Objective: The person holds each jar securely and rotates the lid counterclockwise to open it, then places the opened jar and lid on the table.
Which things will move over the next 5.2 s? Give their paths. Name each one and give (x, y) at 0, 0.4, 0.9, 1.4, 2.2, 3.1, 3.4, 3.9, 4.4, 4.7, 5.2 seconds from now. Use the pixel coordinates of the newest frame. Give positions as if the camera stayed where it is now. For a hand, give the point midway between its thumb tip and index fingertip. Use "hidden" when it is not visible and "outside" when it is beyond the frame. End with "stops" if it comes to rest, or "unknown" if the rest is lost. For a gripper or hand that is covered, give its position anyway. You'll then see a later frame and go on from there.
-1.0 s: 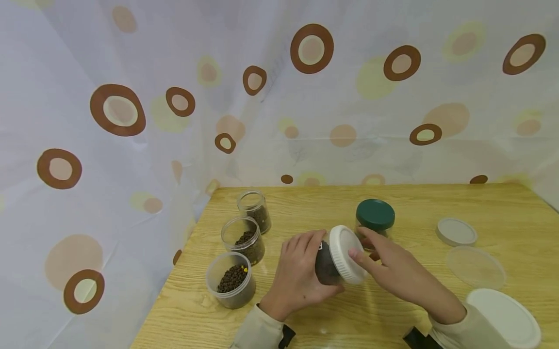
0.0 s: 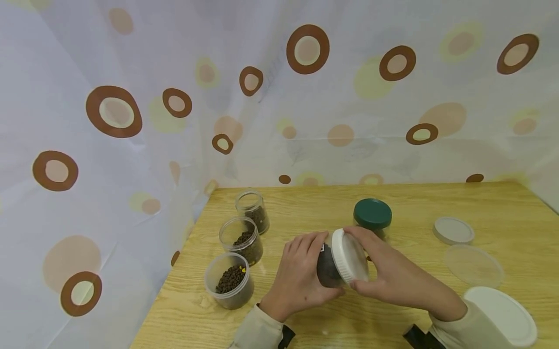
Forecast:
right hand: (347, 250) (348, 250) (357, 236) (355, 240) (351, 245) (352, 251) (357, 242) (362, 240) (360, 241) (358, 247) (353, 254)

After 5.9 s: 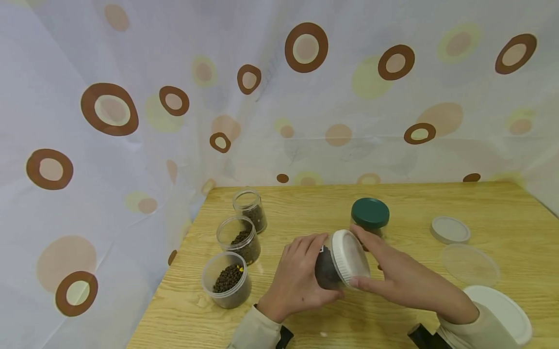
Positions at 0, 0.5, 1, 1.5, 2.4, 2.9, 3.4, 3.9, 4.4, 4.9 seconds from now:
white ribbed screw lid: (350, 259) (351, 259) (352, 262) (352, 262) (351, 262) (352, 261) (360, 253) stops
clear plastic jar of brown pellets: (327, 269) (327, 268) (329, 271) (330, 272) (328, 271) (330, 271) (333, 260) (325, 251) (317, 241) (312, 236)
left hand: (341, 260) (341, 259) (344, 261) (343, 262) (342, 262) (343, 261) (339, 253) (328, 245) (318, 235) (312, 229)

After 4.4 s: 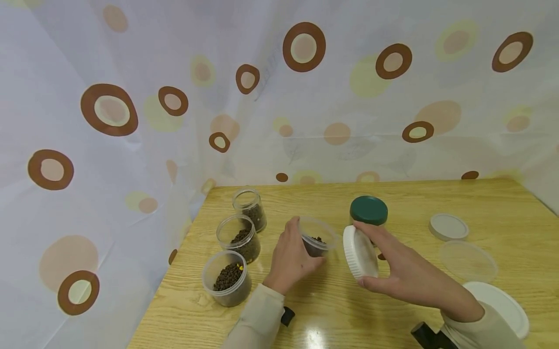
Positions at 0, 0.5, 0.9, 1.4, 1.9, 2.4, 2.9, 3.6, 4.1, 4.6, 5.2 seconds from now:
white ribbed screw lid: (360, 253) (362, 253) (367, 254) (363, 254) (366, 257) (369, 262) (381, 267) (413, 248) (403, 237) stops
clear plastic jar of brown pellets: (316, 239) (311, 234) (298, 229) (307, 227) (282, 229) (270, 230) (270, 230) (275, 232) stops
left hand: (317, 233) (311, 228) (300, 228) (315, 224) (318, 232) (304, 232) (309, 230) (321, 236) (321, 243) (319, 248) (322, 252)
right hand: (355, 245) (356, 245) (360, 247) (359, 247) (361, 249) (363, 253) (377, 256) (409, 244) (403, 235) (402, 241) (406, 241)

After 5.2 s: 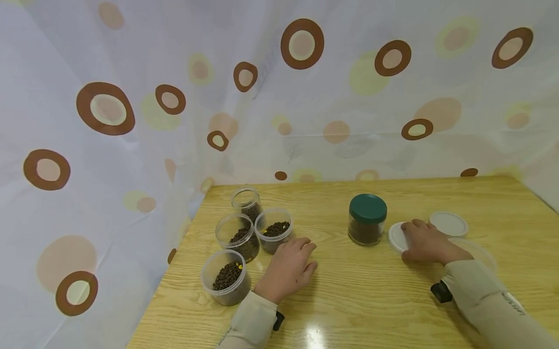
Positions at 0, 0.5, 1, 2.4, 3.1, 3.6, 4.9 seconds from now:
white ribbed screw lid: (400, 237) (413, 236) stops
dark green screw lid: (368, 207) (368, 207) (368, 207) (368, 207) (367, 208) (367, 210) (333, 209)
glass jar with dark brown contents: (366, 232) (366, 232) (366, 232) (367, 230) (368, 230) (369, 232) (335, 235)
left hand: (321, 251) (321, 251) (323, 250) (365, 213) (372, 211) (368, 212) (341, 211)
right hand: (405, 239) (403, 230) (394, 237) (394, 244) (397, 244) (397, 247) (390, 246)

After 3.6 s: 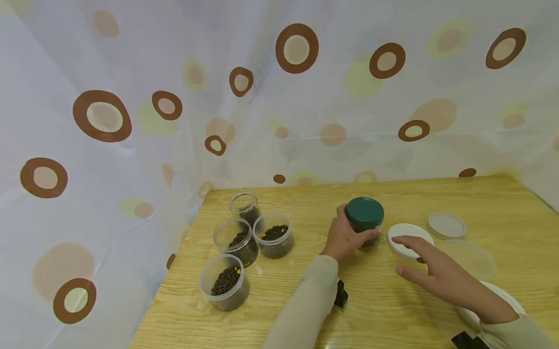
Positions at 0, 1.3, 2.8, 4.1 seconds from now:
dark green screw lid: (365, 211) (330, 212) (338, 238) (360, 238)
glass jar with dark brown contents: (367, 234) (332, 238) (323, 250) (331, 254)
left hand: (366, 214) (338, 213) (344, 239) (344, 247)
right hand: (395, 249) (388, 248) (362, 235) (356, 232)

